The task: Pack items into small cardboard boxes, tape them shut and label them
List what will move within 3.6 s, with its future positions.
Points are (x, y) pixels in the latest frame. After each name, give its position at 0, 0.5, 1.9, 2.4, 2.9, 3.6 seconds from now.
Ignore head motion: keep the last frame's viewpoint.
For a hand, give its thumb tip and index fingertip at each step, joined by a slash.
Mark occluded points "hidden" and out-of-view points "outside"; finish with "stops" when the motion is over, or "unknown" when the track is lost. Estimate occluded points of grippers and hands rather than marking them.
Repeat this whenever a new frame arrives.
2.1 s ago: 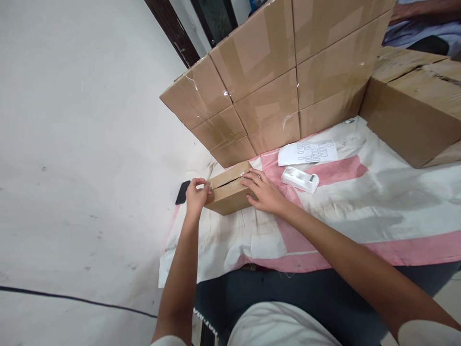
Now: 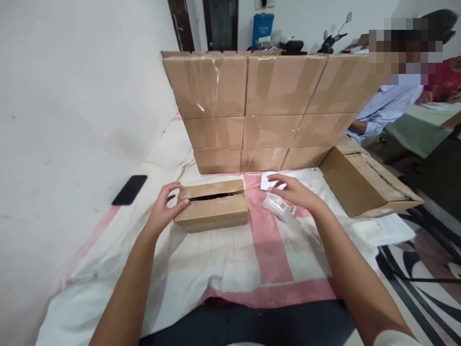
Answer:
left hand: (189, 200)/(184, 188) (184, 200)/(186, 196) (185, 195)/(177, 199) (183, 195)/(179, 204) (186, 194)/(182, 207) (188, 192)/(184, 198)
right hand: (269, 190)/(266, 181) (253, 185)/(248, 172) (238, 193)/(233, 194) (241, 197)/(233, 199) (252, 192)/(247, 187) (283, 201)/(286, 206)

